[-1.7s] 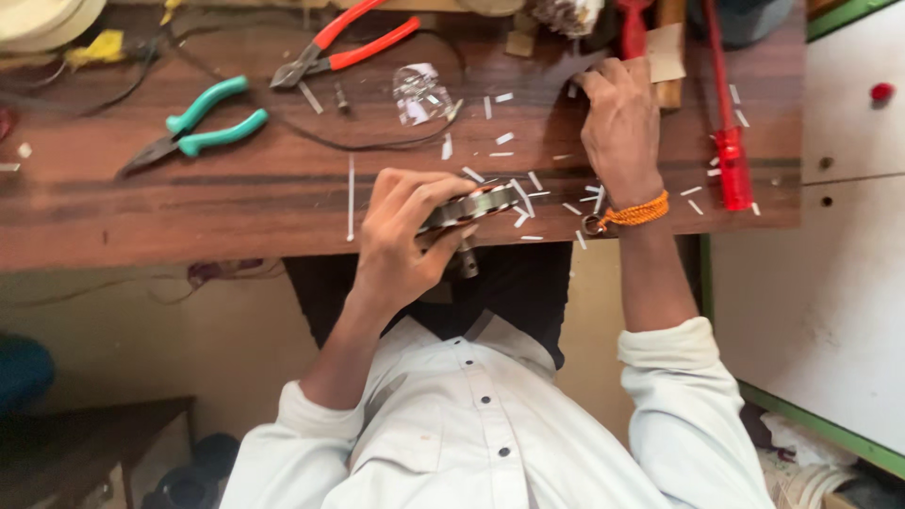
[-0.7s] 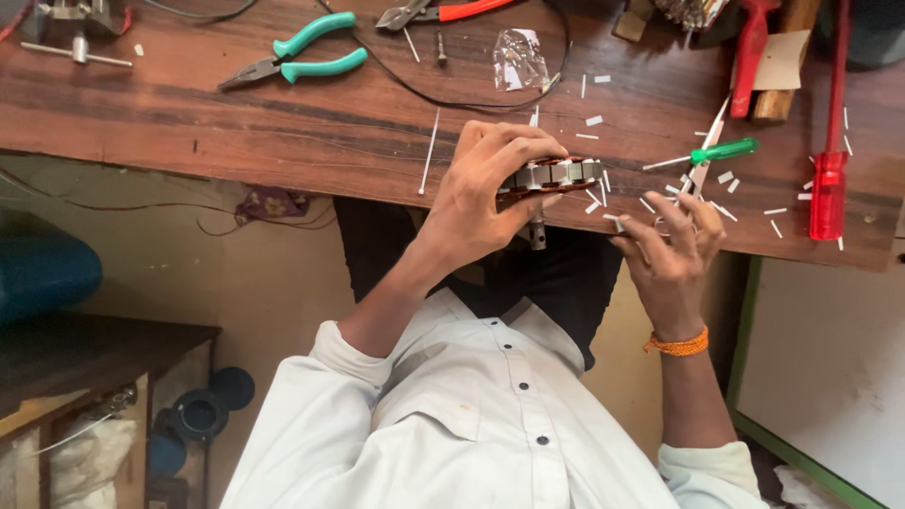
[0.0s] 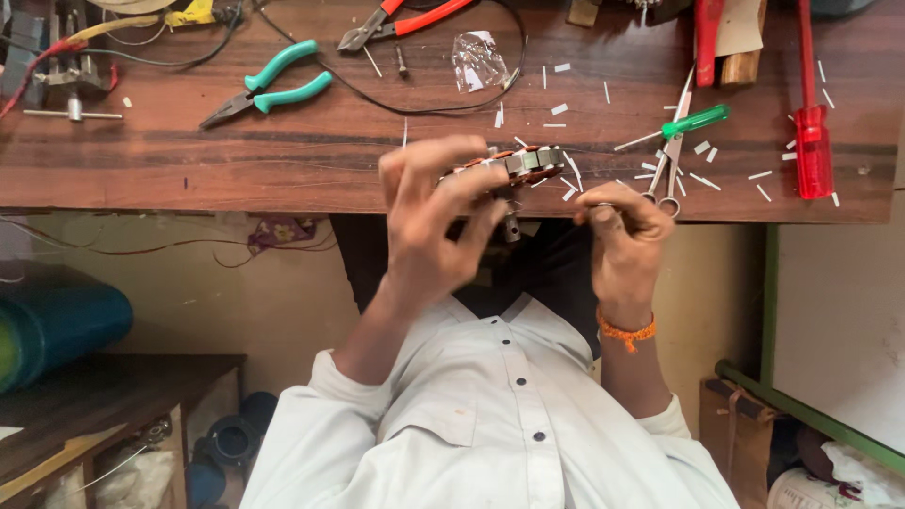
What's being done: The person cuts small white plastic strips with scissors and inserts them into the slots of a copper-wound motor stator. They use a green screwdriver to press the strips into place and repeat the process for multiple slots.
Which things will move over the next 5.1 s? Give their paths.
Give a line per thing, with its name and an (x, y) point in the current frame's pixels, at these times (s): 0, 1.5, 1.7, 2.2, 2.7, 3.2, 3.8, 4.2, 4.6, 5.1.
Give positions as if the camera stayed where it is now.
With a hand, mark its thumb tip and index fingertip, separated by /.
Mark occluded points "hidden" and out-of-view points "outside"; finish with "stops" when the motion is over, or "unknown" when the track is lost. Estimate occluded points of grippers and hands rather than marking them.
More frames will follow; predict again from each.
copper-wound motor stator: (506, 168) (506, 168) (506, 168) (506, 168) (506, 168) (519, 168) (526, 166) (526, 168) (529, 164) (527, 160)
small white plastic strip: hidden (536, 307) (529, 321) (511, 305) (574, 197) (555, 166) (552, 167) (564, 168) (560, 164) (560, 158)
left hand: (502, 203)/(496, 174) (529, 309)/(528, 289) (521, 325)/(518, 307) (505, 308)/(498, 302) (506, 201)/(492, 165) (534, 193)/(525, 135) (543, 185)/(538, 137) (542, 185)/(535, 137) (535, 183)/(535, 136) (540, 179)/(540, 131)
right hand: (603, 208)/(589, 197) (546, 304)/(547, 299) (539, 320)/(540, 319) (521, 306)/(515, 303) (577, 200)/(586, 189) (557, 166)/(565, 167) (559, 173)/(550, 159) (566, 172)/(575, 164) (567, 164)/(568, 162) (563, 162)/(566, 162)

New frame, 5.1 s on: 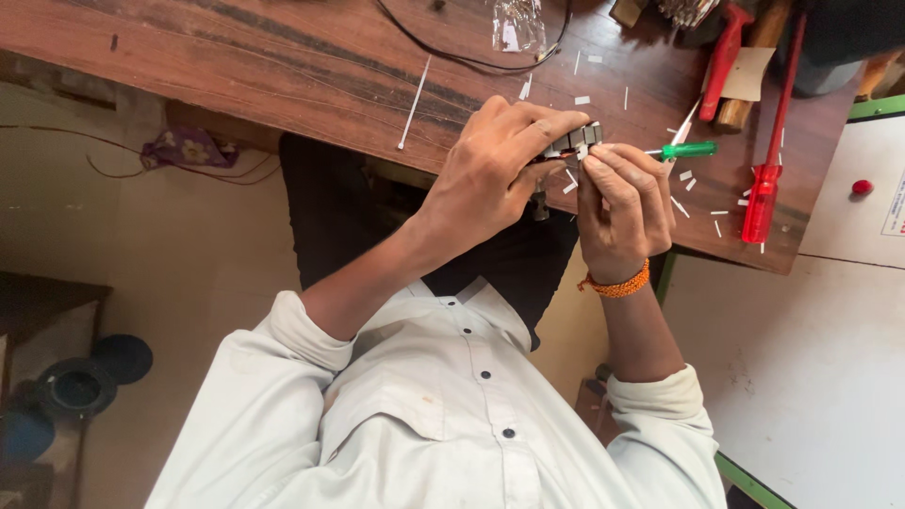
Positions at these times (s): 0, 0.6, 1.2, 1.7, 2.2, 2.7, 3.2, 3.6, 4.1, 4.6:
copper-wound motor stator: (556, 143) (557, 141) (529, 160) (531, 158) (515, 142) (516, 148) (523, 153) (519, 143) (502, 157) (491, 151)
small white plastic strip: (581, 150) (582, 147) (531, 172) hidden hidden hidden hidden hidden hidden hidden
left hand: (560, 166)/(583, 116) (564, 161)/(582, 115) (539, 180)/(538, 138) (537, 167)/(527, 137) (506, 149)/(501, 116) (511, 159)/(511, 116) (531, 174)/(539, 120) (527, 172)/(537, 114) (512, 184)/(503, 126) (494, 173)/(477, 133)
right hand: (581, 155)/(592, 156) (585, 143)/(593, 147) (543, 172)/(570, 137) (540, 173)/(563, 134) (526, 166)/(549, 119) (526, 163)/(554, 121) (529, 157)/(555, 113) (523, 155)/(551, 111) (512, 182)/(533, 121) (512, 155)/(519, 129)

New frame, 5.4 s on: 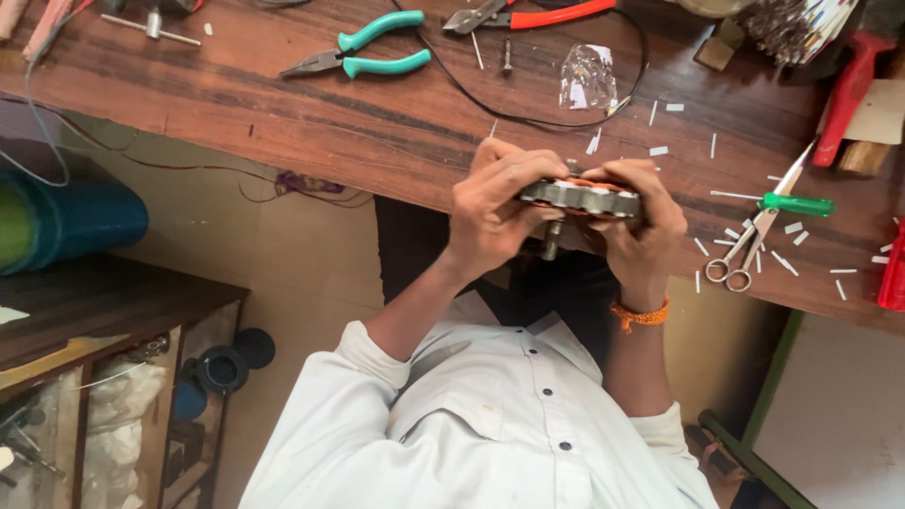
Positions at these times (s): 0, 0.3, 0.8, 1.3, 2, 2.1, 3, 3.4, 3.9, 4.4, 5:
copper-wound motor stator: (577, 198) (572, 194) (574, 205) (580, 198) (580, 206) (583, 209) (592, 206) (586, 197) (599, 195) (616, 199) (616, 201)
left hand: (566, 212)/(558, 169) (559, 228)/(558, 167) (573, 225)/(572, 185) (568, 233)/(569, 176) (572, 229)/(566, 185) (570, 234)/(572, 185) (584, 230)/(570, 191) (576, 224)/(573, 177) (596, 220)/(584, 177) (606, 221)/(599, 177) (612, 225)/(606, 178)
right hand: (582, 210)/(608, 168) (582, 198)/(603, 174) (580, 208)/(597, 176) (590, 210)/(616, 175) (585, 200)/(617, 164) (581, 204)/(613, 172) (602, 219)/(624, 171) (602, 220)/(645, 175) (626, 219)/(637, 208) (648, 203)/(649, 211) (637, 200)/(654, 209)

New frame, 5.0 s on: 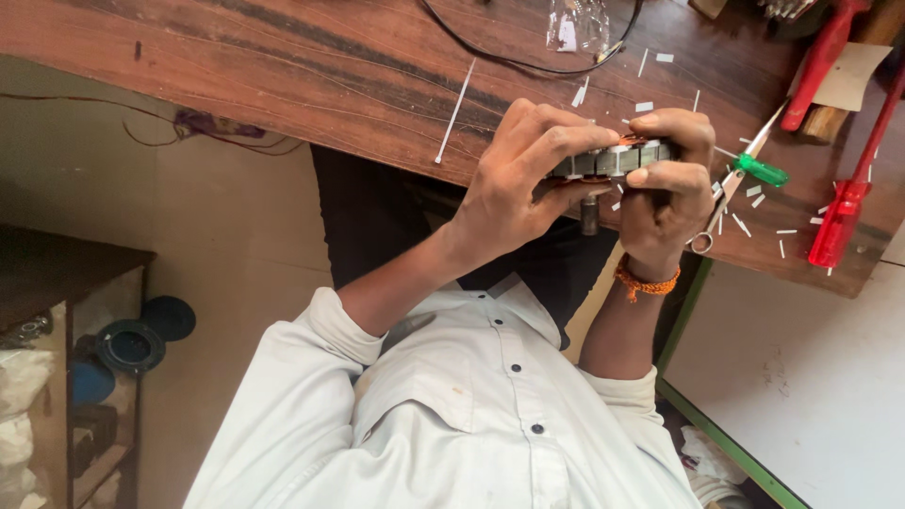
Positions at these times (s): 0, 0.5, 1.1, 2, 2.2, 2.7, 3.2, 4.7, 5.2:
copper-wound motor stator: (608, 161) (605, 169) (601, 197) (606, 191) (619, 175) (608, 192) (627, 150) (629, 187) (629, 188)
small green screwdriver: (744, 163) (744, 163) (744, 163) (744, 163) (744, 163) (745, 167) (786, 171) (616, 270) (618, 269)
left hand: (604, 188)/(608, 136) (595, 188)/(611, 140) (585, 212)/(605, 161) (604, 195)/(594, 162) (612, 189)/(610, 150) (608, 224)/(609, 177) (612, 180)/(651, 118) (610, 223)/(672, 132) (586, 212)/(658, 122)
right hand: (624, 160)/(643, 170) (638, 199)/(645, 142) (623, 225)/(632, 173) (633, 218)/(635, 165) (644, 201)/(645, 146) (753, 181)/(759, 155) (772, 183)/(798, 146) (636, 248)/(617, 212) (637, 240)/(614, 220)

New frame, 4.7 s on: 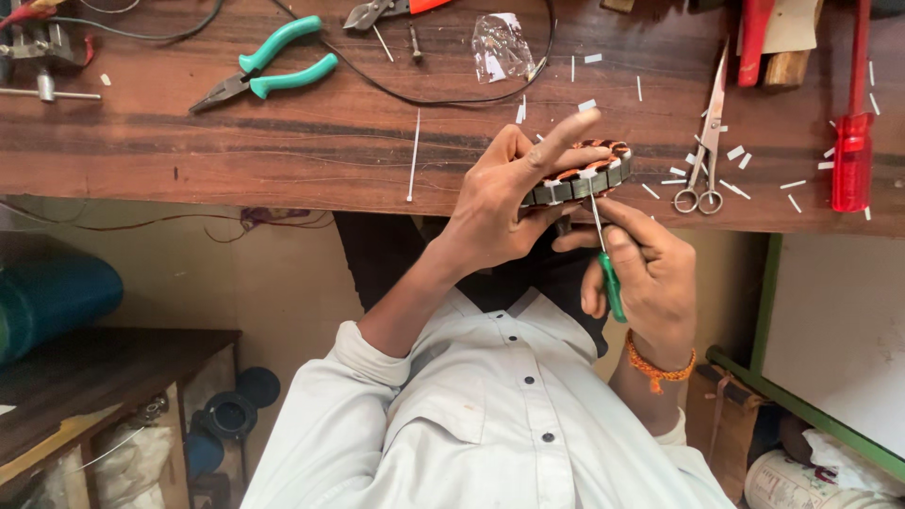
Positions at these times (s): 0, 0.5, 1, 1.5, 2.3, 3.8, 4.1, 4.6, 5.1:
copper-wound motor stator: (574, 174) (577, 174) (556, 169) (544, 167) (553, 148) (557, 146) (560, 144) (562, 145) (578, 146)
small green screwdriver: (605, 256) (601, 253) hidden hidden hidden (815, 103) stops
left hand: (577, 211)/(583, 115) (556, 207)/(568, 110) (546, 186)/(520, 81) (540, 179)/(496, 88) (552, 169)/(566, 119) (561, 175)/(576, 114) (565, 169)/(579, 114) (576, 185)/(573, 101) (582, 168)/(588, 115)
right hand: (615, 230)/(592, 200) (609, 221)/(588, 209) (733, 200)/(732, 183) (741, 70)/(770, 51) (744, 87)/(753, 70) (606, 142)/(608, 144) (600, 143)/(607, 144) (596, 146)/(619, 140) (601, 153)/(615, 143)

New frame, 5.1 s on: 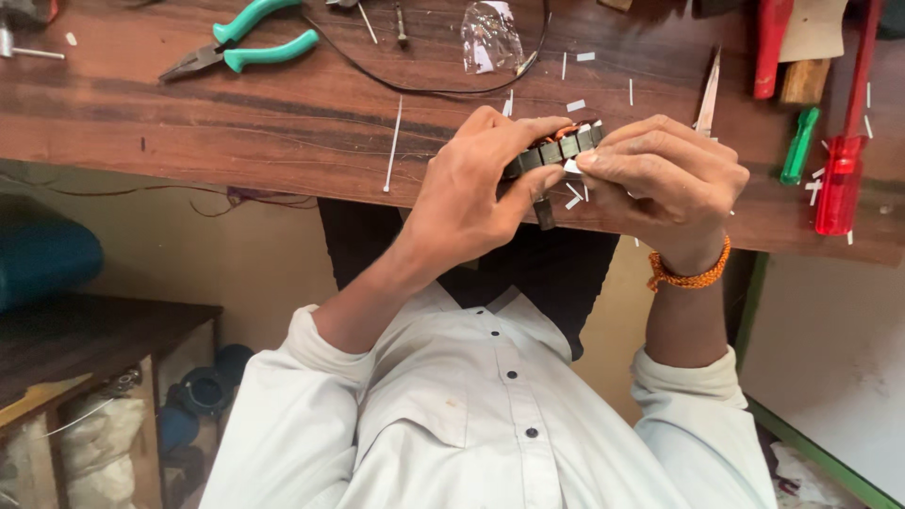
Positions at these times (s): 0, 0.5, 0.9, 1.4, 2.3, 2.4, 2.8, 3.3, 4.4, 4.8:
copper-wound motor stator: (552, 150) (566, 146) (561, 139) (562, 138) (529, 191) (529, 188) (529, 190) (528, 193) (543, 167) (537, 163)
small white plastic strip: (573, 165) (584, 160) (574, 153) (582, 155) (541, 206) (539, 206) (541, 210) (543, 214) (554, 177) hidden
left hand: (555, 174)/(564, 118) (575, 169)/(574, 117) (565, 168)/(563, 103) (561, 168)/(569, 111) (541, 229)/(548, 158) (544, 220)/(534, 154) (544, 213)/(521, 166) (549, 216)/(524, 166) (553, 190)/(548, 135) (538, 180)/(540, 129)
right hand: (575, 159)/(588, 150) (594, 167)/(598, 156) (587, 161)/(574, 144) (599, 161)/(591, 150) (533, 218)/(563, 157) (534, 211)/(561, 157) (536, 207)/(561, 164) (541, 200)/(561, 167) (552, 182)/(579, 134) (552, 178)/(572, 125)

